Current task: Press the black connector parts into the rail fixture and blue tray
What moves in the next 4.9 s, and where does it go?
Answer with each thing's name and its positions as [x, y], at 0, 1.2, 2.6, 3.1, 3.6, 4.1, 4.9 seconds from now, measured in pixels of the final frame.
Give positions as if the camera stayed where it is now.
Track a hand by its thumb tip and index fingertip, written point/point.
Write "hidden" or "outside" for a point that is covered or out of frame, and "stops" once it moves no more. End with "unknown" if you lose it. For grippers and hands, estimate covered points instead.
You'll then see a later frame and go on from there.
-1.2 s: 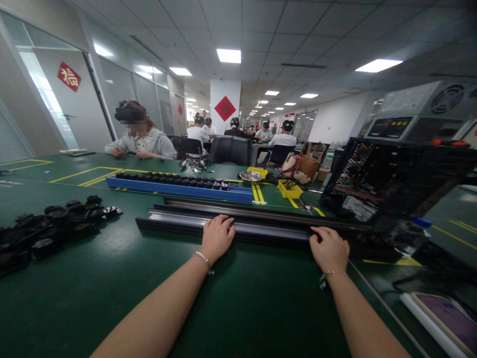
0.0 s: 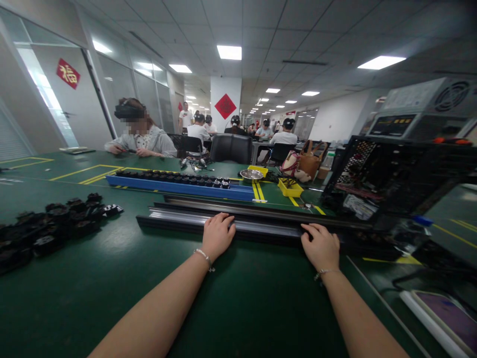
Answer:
black connector module: [309, 234] [298, 235] [285, 233] [280, 231] [275, 229] [271, 228] [267, 226]
right hand: [307, 234]/[301, 227] [293, 233]/[291, 224] [280, 236]/[277, 227] unknown

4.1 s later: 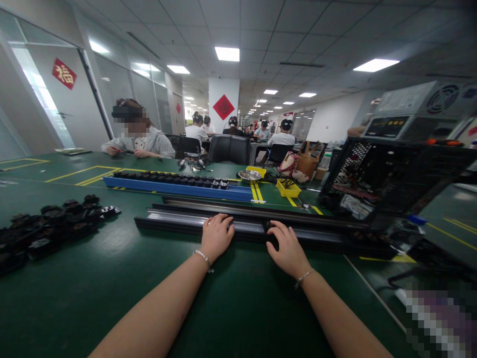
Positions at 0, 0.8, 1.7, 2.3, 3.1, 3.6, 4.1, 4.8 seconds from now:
black connector module: [270, 229] [266, 227] [260, 227] [249, 225] [245, 224] [241, 224] [238, 223] [231, 223]
left hand: [232, 225]/[233, 219] [232, 226]/[234, 220] [251, 243]/[255, 224] [253, 245]/[257, 226] [250, 245]/[252, 227] [247, 245]/[250, 225] [245, 242]/[246, 224] [240, 248]/[238, 223]
right hand: [270, 242]/[267, 236] [271, 243]/[269, 237] [265, 251]/[264, 246] [258, 257]/[258, 256] [272, 245]/[268, 227] [273, 245]/[269, 234] unknown

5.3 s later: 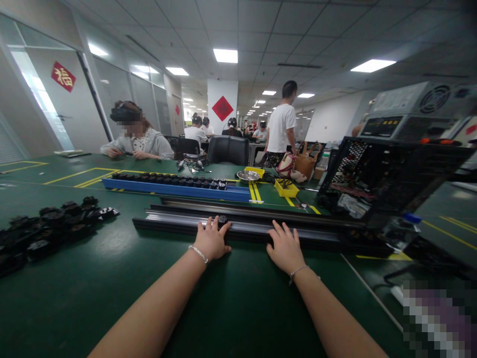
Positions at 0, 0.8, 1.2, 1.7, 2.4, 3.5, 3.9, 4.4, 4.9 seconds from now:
black connector module: hidden hidden [214, 220] [211, 219] [206, 219] [198, 219] [192, 219] [185, 219] [181, 217]

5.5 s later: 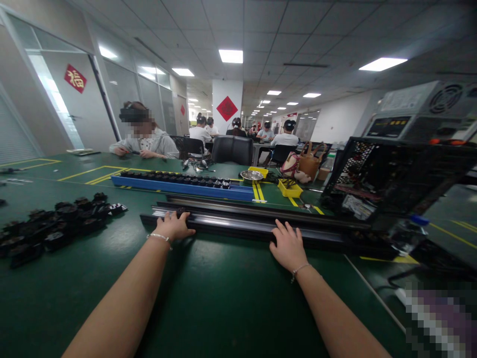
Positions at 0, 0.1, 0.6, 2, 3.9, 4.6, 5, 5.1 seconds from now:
black connector module: [182, 213] [182, 213] [178, 212] [163, 211] hidden [147, 209] [131, 208] [125, 205]
left hand: [195, 231]/[187, 214] [194, 233]/[188, 213] [192, 227]/[186, 210] [176, 212]/[172, 207] unknown

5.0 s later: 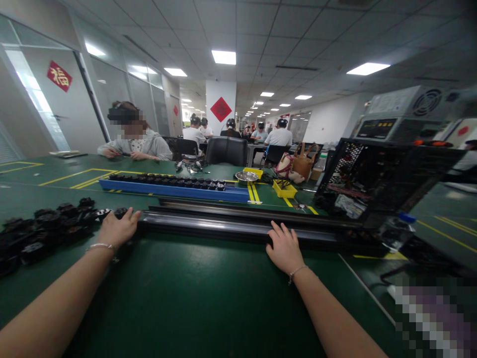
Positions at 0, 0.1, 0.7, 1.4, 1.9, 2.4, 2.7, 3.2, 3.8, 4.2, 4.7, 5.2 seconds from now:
black connector module: [121, 214] [114, 211] [68, 220] hidden hidden hidden hidden hidden hidden hidden hidden hidden
black connector module: hidden hidden hidden [342, 237] [339, 236] [339, 236] [339, 236] [336, 236] [330, 236] [325, 235] [320, 235] [315, 233]
left hand: [137, 212]/[129, 209] [132, 212]/[123, 207] [94, 214]/[83, 217] [213, 226]/[212, 214] [214, 228]/[214, 218] stops
right hand: [270, 244]/[267, 236] [270, 244]/[267, 236] [274, 240]/[269, 231] [338, 237]/[346, 231] [336, 237]/[342, 231] [335, 237]/[337, 231] [334, 237]/[335, 231] [333, 237]/[333, 231] [326, 236]/[327, 231] [322, 235]/[322, 230] [315, 233]/[316, 229] [311, 233]/[311, 228]

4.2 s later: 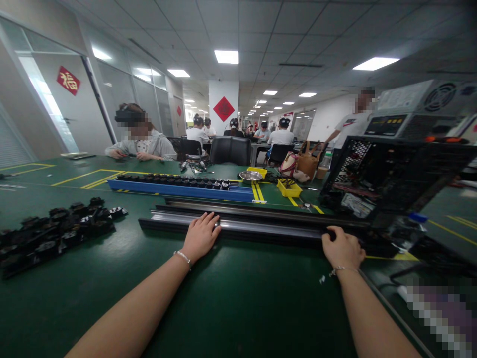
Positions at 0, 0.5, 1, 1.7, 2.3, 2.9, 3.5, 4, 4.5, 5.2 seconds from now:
black connector module: [332, 235] [326, 234] [320, 233] [308, 232] [304, 233] [298, 233] [292, 233] [290, 233] [286, 231] [280, 231]
right hand: [328, 234]/[328, 229] [321, 233]/[321, 228] [316, 232]/[316, 227] [304, 232]/[304, 226] [300, 232]/[299, 227] [294, 232]/[292, 226] [289, 232]/[287, 225] [287, 233]/[284, 225] [283, 234]/[280, 224] [278, 236]/[276, 225]

